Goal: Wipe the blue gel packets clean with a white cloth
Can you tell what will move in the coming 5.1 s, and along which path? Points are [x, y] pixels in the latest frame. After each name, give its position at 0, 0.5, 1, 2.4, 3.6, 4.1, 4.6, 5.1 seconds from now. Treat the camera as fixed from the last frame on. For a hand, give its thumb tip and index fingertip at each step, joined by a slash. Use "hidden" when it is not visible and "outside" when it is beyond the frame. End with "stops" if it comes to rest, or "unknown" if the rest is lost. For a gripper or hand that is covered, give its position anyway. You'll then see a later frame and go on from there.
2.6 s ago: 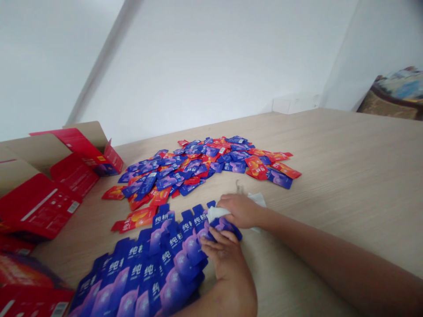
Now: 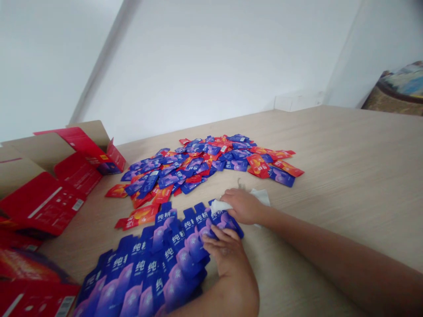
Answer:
white cloth: [221, 205] [222, 206] [220, 210] [217, 217] [220, 219] [219, 218] [221, 213] [221, 210]
right hand: [229, 213]/[222, 206] [229, 212]/[222, 205] [228, 217]/[221, 210] [225, 224]/[218, 215] [226, 223]/[220, 215] [227, 224]/[220, 216] [228, 220]/[222, 214] [228, 216]/[221, 210]

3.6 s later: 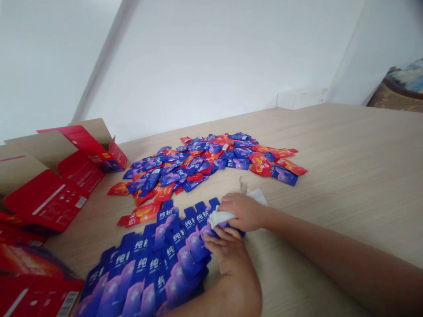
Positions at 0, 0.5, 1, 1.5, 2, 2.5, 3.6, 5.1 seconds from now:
white cloth: [221, 217] [220, 216] [222, 211] [223, 208] [223, 205] stops
right hand: [228, 221]/[221, 213] [228, 221]/[222, 214] [229, 218]/[223, 212] [230, 214]/[222, 208] [230, 209]/[223, 204] stops

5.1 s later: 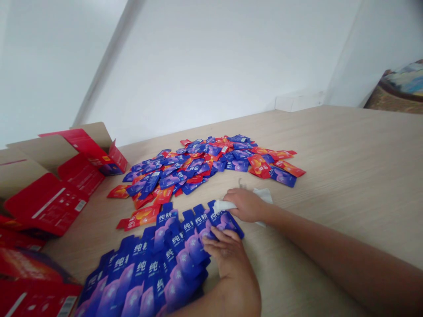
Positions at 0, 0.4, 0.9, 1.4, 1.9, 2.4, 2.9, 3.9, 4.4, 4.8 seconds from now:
white cloth: [224, 205] [220, 212] [218, 220] [219, 222] [219, 218] [221, 205] [223, 205] [224, 208] [223, 210] [221, 213]
right hand: [229, 212]/[225, 205] [227, 219]/[222, 211] [225, 227]/[219, 218] [225, 224]/[219, 215] [226, 224]/[219, 215] [227, 215]/[220, 206] [228, 212]/[223, 204] [232, 213]/[224, 207] [231, 214]/[223, 209] [229, 220]/[223, 214]

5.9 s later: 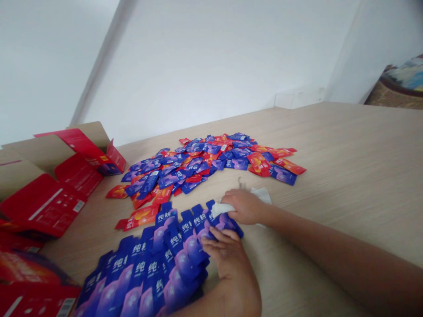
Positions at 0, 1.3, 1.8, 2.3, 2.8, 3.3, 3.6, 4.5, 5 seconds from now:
white cloth: [222, 208] [221, 210] [221, 208] [221, 209] [221, 210] [218, 216] [217, 225] [220, 212] [219, 212]
right hand: [229, 215]/[223, 208] [229, 216]/[220, 207] [229, 213]/[219, 205] [230, 213]/[220, 206] [229, 214]/[220, 208] [228, 220]/[220, 215] [224, 225]/[217, 221] [228, 216]/[218, 210] [227, 215]/[218, 210]

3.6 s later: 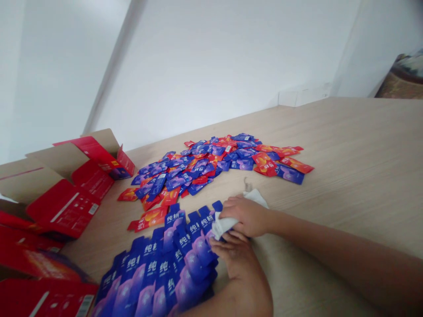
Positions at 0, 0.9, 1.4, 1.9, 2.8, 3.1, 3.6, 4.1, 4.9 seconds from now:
white cloth: [225, 225] [228, 212] [227, 212] [228, 209] [227, 214] [225, 214] [226, 209] [228, 206] [228, 214]
right hand: [232, 225]/[225, 221] [236, 216]/[226, 210] [235, 215]/[226, 210] [236, 214]/[228, 209] [235, 218]/[228, 214] [233, 220]/[225, 215] [235, 216]/[225, 209] [235, 212]/[227, 206] [236, 218]/[230, 214]

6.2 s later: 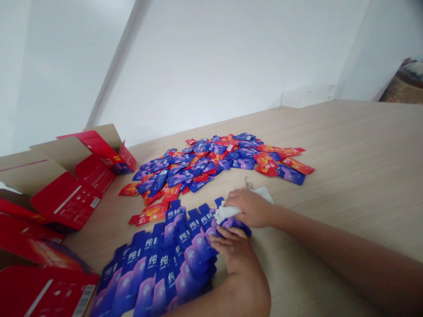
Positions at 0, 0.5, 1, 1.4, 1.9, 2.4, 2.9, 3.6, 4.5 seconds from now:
right hand: [235, 218]/[229, 213] [236, 218]/[230, 210] [236, 218]/[229, 212] [237, 212]/[230, 207] [237, 211]/[230, 205] [237, 210]/[232, 205] [236, 211]/[230, 206] [236, 208]/[229, 202] [237, 216]/[229, 210]

